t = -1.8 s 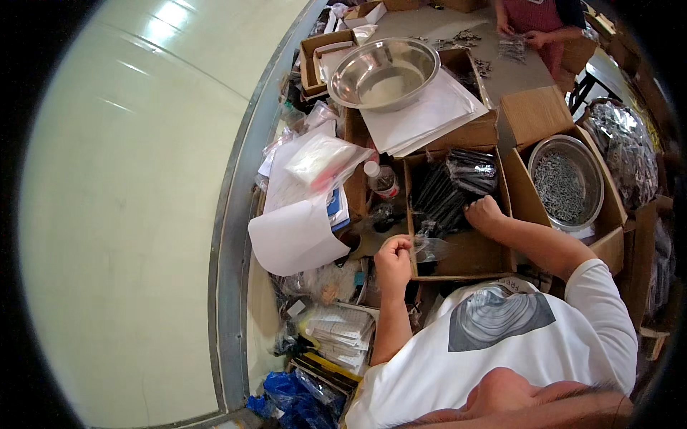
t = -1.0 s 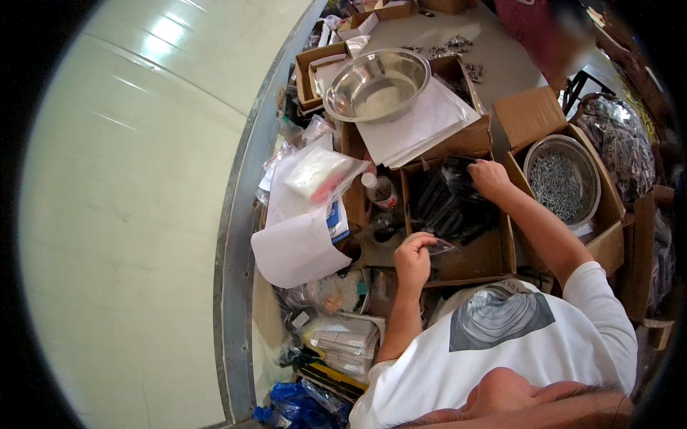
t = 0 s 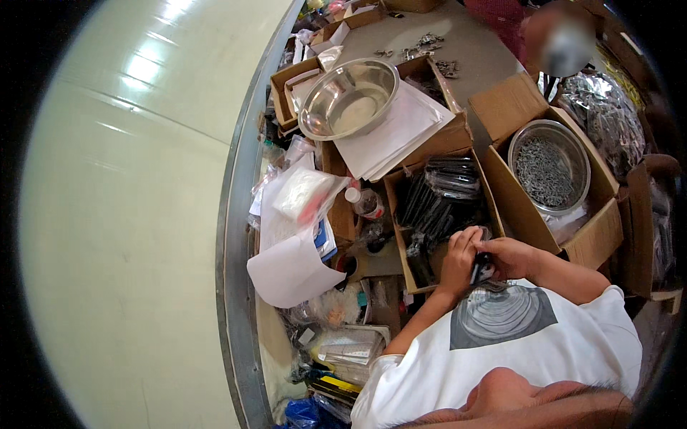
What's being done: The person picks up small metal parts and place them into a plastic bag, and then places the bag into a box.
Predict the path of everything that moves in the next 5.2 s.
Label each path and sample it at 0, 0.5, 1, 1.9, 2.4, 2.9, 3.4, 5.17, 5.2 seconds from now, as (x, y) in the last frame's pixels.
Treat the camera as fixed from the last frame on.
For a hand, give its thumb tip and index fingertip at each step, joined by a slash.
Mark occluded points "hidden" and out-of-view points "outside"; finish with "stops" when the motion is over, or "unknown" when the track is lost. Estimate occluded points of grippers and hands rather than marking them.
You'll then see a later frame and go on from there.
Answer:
clear plastic bag: (485, 268) (491, 274) (480, 258) (470, 248) (466, 250) (476, 246) (478, 248) (629, 188) (645, 185)
wrapped black handle: (480, 268) (478, 271) (477, 254) (466, 249) (463, 251) (472, 248) (476, 249) (636, 194) (646, 187)
handful of small screws: hidden hidden hidden (557, 173) (554, 176) (550, 179) (484, 240) hidden hidden
left hand: (474, 251)/(480, 230) (485, 264)/(486, 238) (475, 261)/(480, 235) (462, 255)/(469, 234) (459, 255)/(464, 238) (466, 254)/(474, 232) (478, 251)/(480, 230) (477, 232)/(468, 222) (477, 233)/(469, 222)
right hand: (478, 244)/(471, 252) (484, 254)/(484, 263) (495, 251)/(491, 254) (566, 165)/(553, 157) (564, 172)/(554, 156) (560, 169)/(549, 158) (490, 229)/(477, 234) (651, 205)/(654, 200) (664, 205)/(667, 201)

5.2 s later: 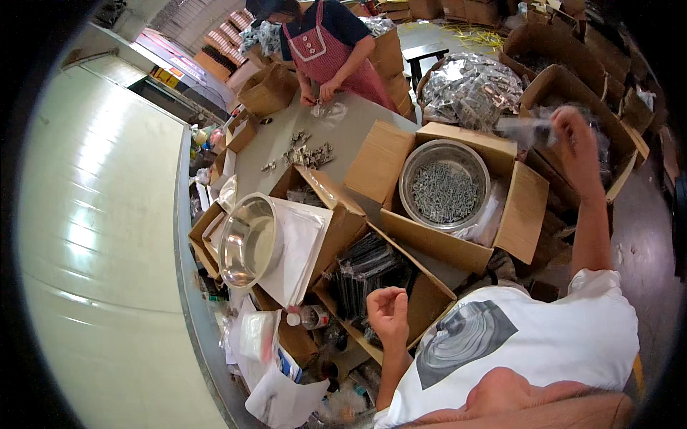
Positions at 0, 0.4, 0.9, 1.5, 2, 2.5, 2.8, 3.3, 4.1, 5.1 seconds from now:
clear plastic bag: hidden (476, 231) (462, 232) (428, 288) (397, 289) (400, 309) (393, 337) (380, 344) (396, 323) (416, 289)
wrapped black handle: hidden hidden hidden hidden hidden hidden hidden hidden (365, 253) (416, 286)
left hand: (402, 295)/(389, 291) (409, 298)/(398, 292) (422, 294)/(419, 288) (416, 294)/(415, 289) (414, 298)/(418, 301) (394, 314)/(392, 321) (381, 348)/(381, 345) (366, 360)/(368, 355) (380, 336)/(385, 326) (412, 299)/(400, 280)
right hand: (557, 128)/(557, 121) (481, 226)/(470, 222) (454, 215)/(455, 214) (430, 290)/(416, 280) (423, 306)/(412, 296) (426, 320)/(419, 318) (409, 289)/(402, 286) (414, 282)/(403, 281) (385, 252)/(375, 246) (429, 292)/(424, 280)

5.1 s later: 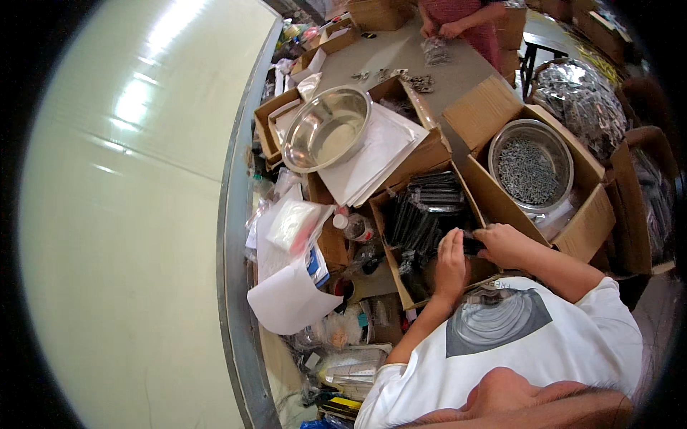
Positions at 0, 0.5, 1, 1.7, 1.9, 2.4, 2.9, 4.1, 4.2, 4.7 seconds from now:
clear plastic bag: (470, 247) (469, 248) (464, 253) (465, 254) (465, 254) (464, 255) (466, 255) (475, 255) (475, 255) (477, 275)
wrapped black handle: (471, 245) (465, 251) (459, 256) (460, 257) (460, 257) (460, 259) (464, 256) (475, 258) (475, 260) (473, 273)
handful of small screws: hidden hidden (529, 173) (531, 175) (530, 176) (530, 181) (467, 248) hidden hidden hidden
left hand: (461, 255)/(460, 230) (464, 257)/(463, 234) (458, 262)/(457, 240) (458, 264)/(457, 240) (457, 263)/(456, 240) (459, 264)/(457, 241) (466, 258)/(464, 236) (462, 254)/(460, 252) stops
right hand: (481, 256)/(481, 242) (525, 194)/(522, 179) (529, 165)/(524, 167) (541, 178)/(525, 158) (538, 177)/(523, 159) (540, 172)/(524, 158) (469, 239)/(457, 242) (482, 254)/(479, 247) (482, 255)/(481, 249) (475, 254)/(480, 248)

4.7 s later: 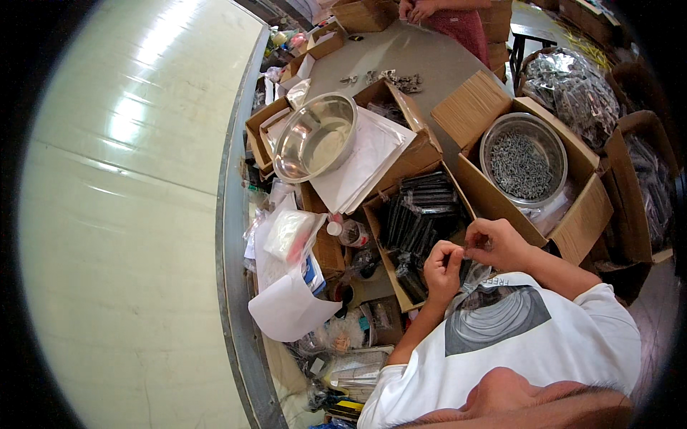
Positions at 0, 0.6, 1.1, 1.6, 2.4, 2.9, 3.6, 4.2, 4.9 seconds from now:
clear plastic bag: (472, 275) (477, 265) (473, 246) (577, 186) hidden hidden hidden hidden hidden
wrapped black handle: (468, 272) (475, 267) (468, 248) (580, 187) hidden hidden hidden hidden hidden
clear plastic bag: hidden hidden hidden hidden hidden (510, 203) (454, 239) (436, 280) (428, 285)
left hand: (460, 249)/(459, 254) (470, 246)/(466, 253) (446, 241)/(449, 249) (493, 239)/(495, 237) (482, 247)/(481, 241) (498, 234)/(505, 220) (468, 251)/(467, 258) (421, 276)/(416, 275) (412, 294)/(419, 285)
right hand: (469, 254)/(474, 247) (479, 253)/(480, 245) (516, 240)/(518, 233) (598, 191)/(599, 190) (564, 191)/(560, 188) (524, 187)/(518, 190) (474, 260)/(474, 244) (458, 280)/(453, 272) (443, 256)/(438, 251)

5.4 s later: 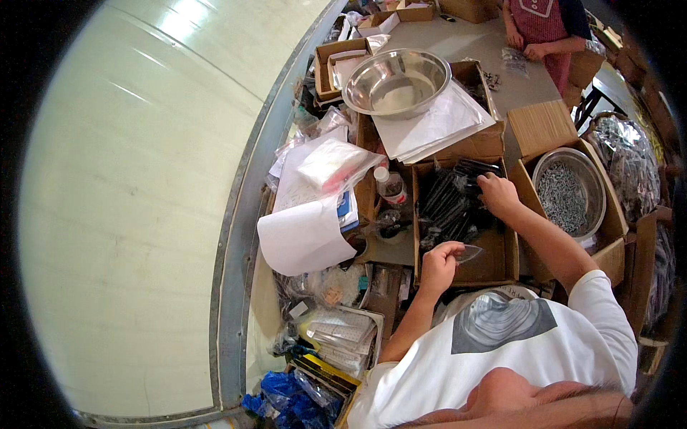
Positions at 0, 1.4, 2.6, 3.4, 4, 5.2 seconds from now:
clear plastic bag: (467, 253) (491, 250) (494, 247) (496, 248) (501, 250) hidden
wrapped black handle: (472, 182) (487, 252) (491, 249) (493, 251) (498, 253) (675, 251)
handful of small screws: hidden (560, 202) (543, 198) (557, 203) hidden hidden
left hand: (450, 255)/(460, 246) (483, 254)/(490, 237) (488, 254)/(494, 236) (487, 253)/(493, 234) (492, 256)/(491, 251) (496, 242)/(493, 234)
right hand: (484, 190)/(486, 188) (563, 197)/(560, 193) (545, 202)/(544, 193) (557, 202)/(557, 205) (514, 256)/(517, 250) (643, 245)/(647, 241)

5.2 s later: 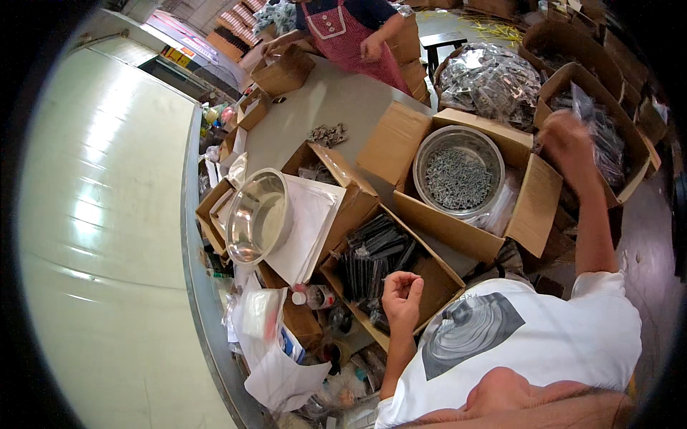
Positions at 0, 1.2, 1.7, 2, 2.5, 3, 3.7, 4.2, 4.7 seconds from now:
clear plastic bag: hidden (441, 248) (411, 280) (418, 296) (413, 304) (420, 281) (425, 280) stops
wrapped black handle: hidden hidden hidden hidden (383, 241) (418, 275) (423, 283) stops
handful of small screws: hidden hidden hidden hidden hidden hidden hidden (452, 170) (427, 211)
left hand: (419, 279)/(411, 275) (441, 272)/(447, 274) (434, 280)/(433, 286) (398, 291)/(394, 297) (399, 314)/(406, 303) (420, 287)/(412, 270) (421, 288)/(416, 272) stops
right hand: (548, 147)/(549, 139) (446, 218)/(443, 206) (440, 276)/(432, 274) (434, 301)/(429, 296) (407, 259)/(403, 253) (431, 276)/(423, 269) (459, 189)/(456, 182) (460, 154)/(441, 158) (438, 205)/(413, 199)

